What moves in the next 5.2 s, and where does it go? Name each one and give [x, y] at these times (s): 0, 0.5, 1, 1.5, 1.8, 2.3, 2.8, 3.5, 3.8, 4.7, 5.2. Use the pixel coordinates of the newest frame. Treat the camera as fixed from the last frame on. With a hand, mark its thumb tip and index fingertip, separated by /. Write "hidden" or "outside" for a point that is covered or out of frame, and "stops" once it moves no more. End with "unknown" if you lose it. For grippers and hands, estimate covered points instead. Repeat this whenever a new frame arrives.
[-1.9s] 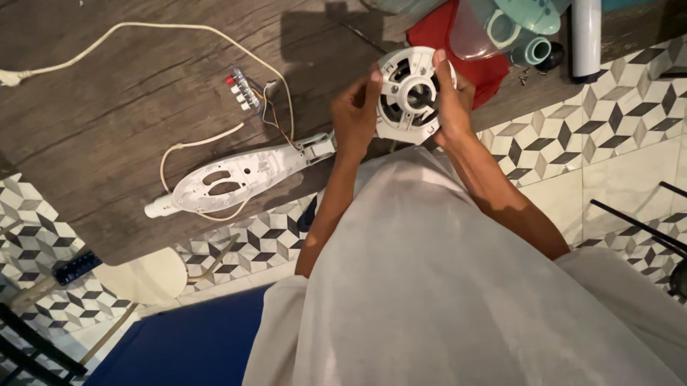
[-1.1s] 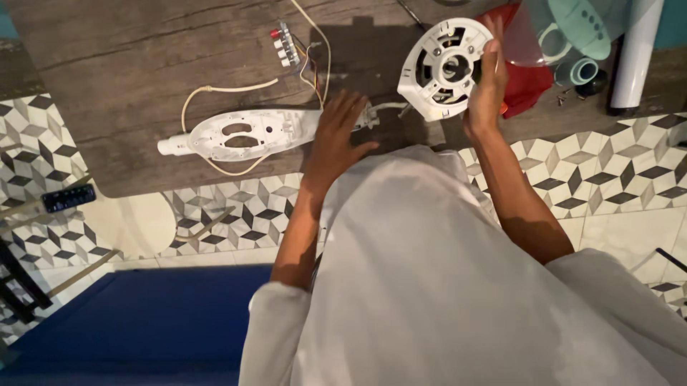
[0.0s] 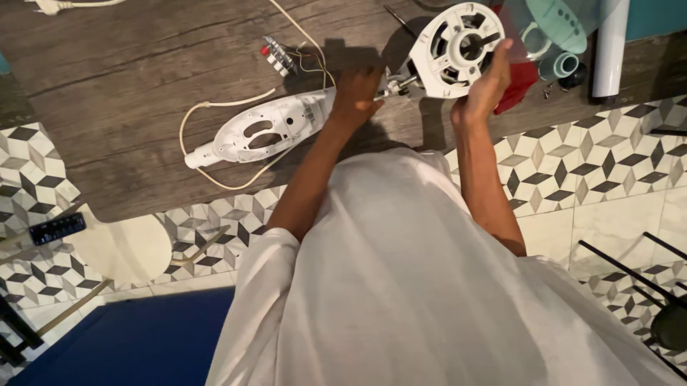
white fan motor housing: [459, 51] [447, 52] [447, 50] [421, 57] [427, 53] [439, 93] [443, 96] [446, 95] [447, 97] [460, 86] [457, 87]
long white fan stand casing with cord: [279, 123] [272, 123] [268, 110] stops
left hand: [381, 102]/[384, 61] [372, 101]/[373, 66] [355, 135]/[356, 128] [350, 132]/[349, 121] [354, 125]/[349, 114] [389, 95]/[389, 88] [417, 81]/[417, 74] [425, 89]/[421, 77] [430, 83]/[424, 73] [416, 84]/[417, 70] [427, 83]/[430, 72]
right hand: [509, 44]/[487, 29] [496, 19]/[478, 18] [498, 12]/[486, 18] outside/[457, 7] outside [461, 38]/[463, 41] [471, 37]/[471, 41] [470, 29]/[474, 39] [469, 30]/[473, 39] [436, 97]/[432, 83] [435, 101]/[433, 87]

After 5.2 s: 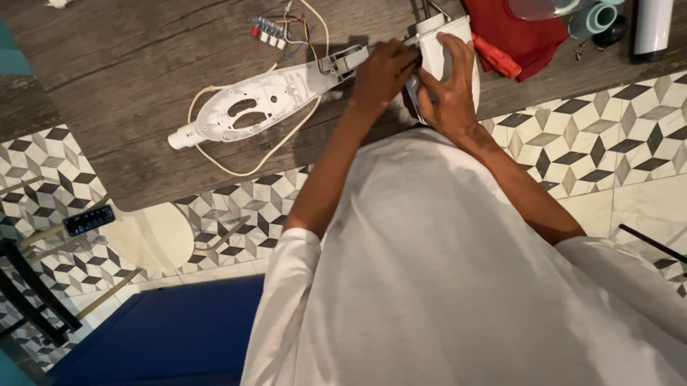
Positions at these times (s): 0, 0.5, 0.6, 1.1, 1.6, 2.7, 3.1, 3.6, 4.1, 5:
white fan motor housing: [443, 71] [441, 71] [438, 69] [434, 73] [432, 77] [349, 67] stops
long white fan stand casing with cord: [265, 102] [265, 102] [265, 102] [265, 102] [265, 102] [265, 102] [265, 102] [265, 102] [276, 90] [278, 84]
push-button switch block with wires: [269, 32] [269, 32] [269, 32] [269, 32] [269, 32] [251, 32] [225, 64] [240, 97] [236, 99] [231, 90]
left hand: [413, 67]/[416, 55] [409, 63]/[418, 54] [400, 68]/[417, 53] [404, 78]/[405, 60] [381, 97]/[377, 91] [210, 42]/[208, 13] [181, 76]/[180, 54] [190, 116]/[187, 89] [179, 112]/[178, 92] [177, 104]/[167, 89]
right hand: [423, 86]/[420, 72] [423, 84]/[417, 70] [424, 83]/[418, 69] [438, 77]/[426, 63] [443, 70]/[438, 55] [308, 61]/[308, 36] [314, 75]/[317, 52] [211, 93]/[198, 80] [192, 109]/[183, 94] [181, 96]/[168, 90]

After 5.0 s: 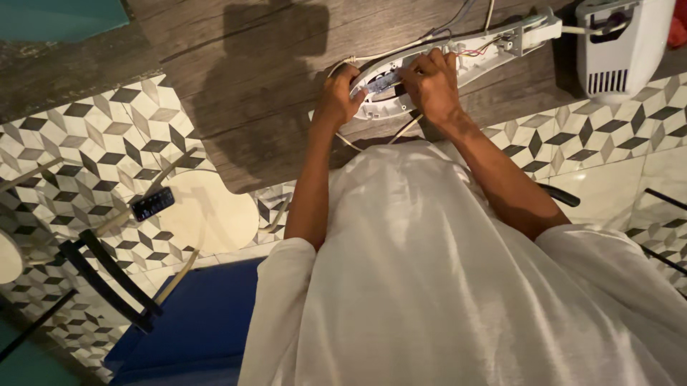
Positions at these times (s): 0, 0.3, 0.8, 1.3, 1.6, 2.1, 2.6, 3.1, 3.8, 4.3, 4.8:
long white fan stand casing with cord: [419, 77] [415, 73] [416, 81] [419, 81] [417, 82] [419, 83] [426, 85] [423, 72] [371, 93] [379, 93] [383, 96]
push-button switch block with wires: [382, 83] [379, 79] [392, 84] [403, 86] [402, 88] [406, 84] [426, 82] [417, 82] [379, 98] [387, 99] [389, 103]
red cloth: [678, 27] [678, 27] [678, 27] [678, 27] [678, 27] [678, 27] [678, 27] [678, 27] [678, 27] [584, 16] outside
left hand: [366, 92]/[358, 76] [373, 88]/[358, 65] [373, 92]/[361, 78] [382, 105]/[368, 78] [384, 104]/[367, 82] [384, 100]/[367, 82] [387, 99]/[374, 88] [386, 97]/[373, 88] [341, 114]/[325, 101] [348, 115]/[330, 96] [350, 121]/[333, 105]
right hand: [405, 80]/[398, 73] [399, 85]/[396, 72] [415, 84]/[415, 74] [416, 86]/[414, 75] [416, 85]/[415, 76] [416, 84]/[413, 76] [427, 87]/[425, 74] [487, 107]/[492, 88] [641, 67]/[653, 59] [594, 50]/[632, 31] [572, 42]/[575, 35]

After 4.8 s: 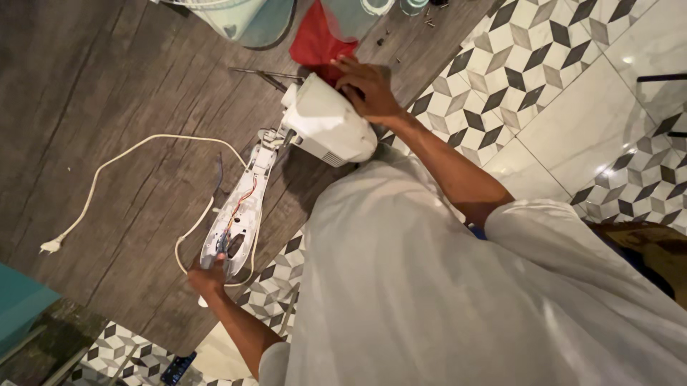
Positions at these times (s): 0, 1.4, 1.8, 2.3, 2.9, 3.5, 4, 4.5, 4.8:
long white fan stand casing with cord: [238, 216] [241, 210] [252, 195] stops
push-button switch block with wires: [222, 243] [223, 236] [230, 229] [242, 218] stops
red cloth: [322, 47] [346, 50] [346, 50] [355, 19] [332, 57] [346, 46] [376, 35] [390, 23] [391, 16]
small metal screw: hidden [407, 43] [404, 56] [435, 47] [417, 24] [419, 38] [485, 76] [491, 80] [495, 71]
left hand: [224, 252]/[204, 249] [220, 247]/[200, 238] [225, 183]/[205, 179] [387, 55]/[367, 1] [310, 48]/[310, 33] [354, 84]/[348, 50] [432, 65]/[430, 60] [437, 56]/[436, 50] [463, 36]/[465, 32]
right hand: [345, 89]/[341, 85] [409, 48]/[413, 36] [412, 61]/[412, 49] [435, 48]/[440, 44] [415, 24]/[421, 20] [418, 42]/[423, 38] [483, 75]/[489, 73] [490, 78]/[495, 75] [492, 71]/[496, 68]

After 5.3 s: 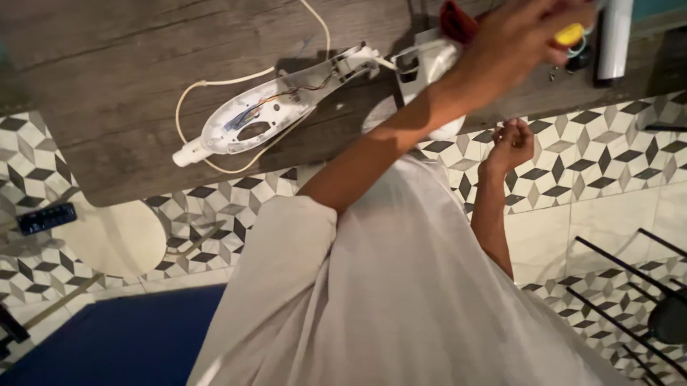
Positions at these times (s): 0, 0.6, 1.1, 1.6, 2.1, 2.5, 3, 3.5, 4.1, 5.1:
long white fan stand casing with cord: [270, 109] [270, 109] [270, 109] [241, 72] [255, 81] [261, 77] [231, 79] [227, 79] [224, 77] [230, 73]
push-button switch block with wires: [240, 118] [240, 118] [240, 118] [199, 85] [217, 85] [226, 82] [193, 81] [187, 81] [186, 79] [191, 78]
red cloth: [462, 21] outside outside outside hidden hidden hidden hidden hidden hidden
red-handled screwdriver: [547, 34] [130, 74] [101, 50] [4, 34] stops
small metal screw: [505, 124] [422, 80] [181, 38] [188, 27] [216, 80] [226, 80] [224, 69] [224, 71] [228, 69] [216, 70]
small metal screw: hidden hidden [197, 38] [202, 26] stops
left hand: [547, 51]/[590, 20] [129, 93]/[125, 80] [152, 63]/[141, 61] [208, 91]/[202, 71] [220, 90]/[215, 75] [229, 89]/[224, 71] [205, 90]/[201, 61] stops
right hand: [513, 122]/[515, 121] [428, 75]/[434, 71] [193, 41]/[190, 35] [203, 27]/[198, 20] [225, 81]/[228, 75] [239, 86]/[236, 77] [239, 75]/[233, 65] [239, 78]/[232, 68] [250, 78]/[234, 69] [230, 75]/[224, 68]

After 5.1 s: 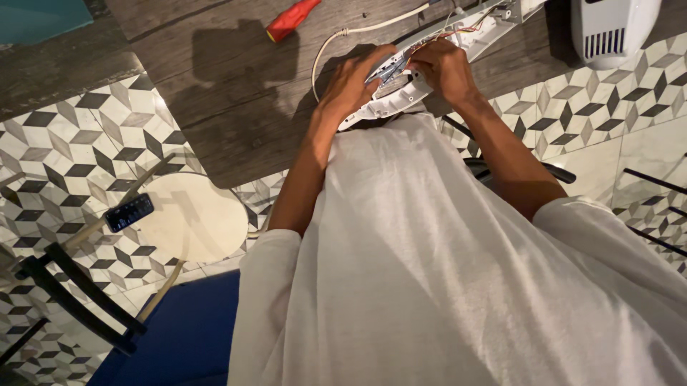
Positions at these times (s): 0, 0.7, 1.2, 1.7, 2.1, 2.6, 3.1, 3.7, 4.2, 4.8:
long white fan stand casing with cord: [415, 62] [413, 63] [418, 65] [425, 61] [424, 65] [430, 70] [429, 70] [428, 67] [432, 65] [442, 49]
red-handled screwdriver: [294, 16] [294, 16] [294, 16] [322, 12] [522, 83] [567, 183] [546, 177] [541, 173] [552, 161] [602, 133]
left hand: [378, 84]/[391, 48] [376, 84]/[388, 47] [376, 84]/[382, 49] [378, 82]/[367, 56] [382, 81]/[392, 48] [383, 85]/[395, 51] [382, 85]/[393, 50] [384, 84]/[394, 48] [387, 81]/[396, 46] [382, 72]/[390, 35]
right hand: [411, 65]/[410, 57] [416, 66]/[410, 60] [382, 7]/outside [314, 8]/outside [511, 128]/[522, 70] [541, 195]/[552, 177] [506, 174]/[513, 156] [506, 174]/[511, 155] [517, 151]/[508, 126] [517, 92]/[541, 62]

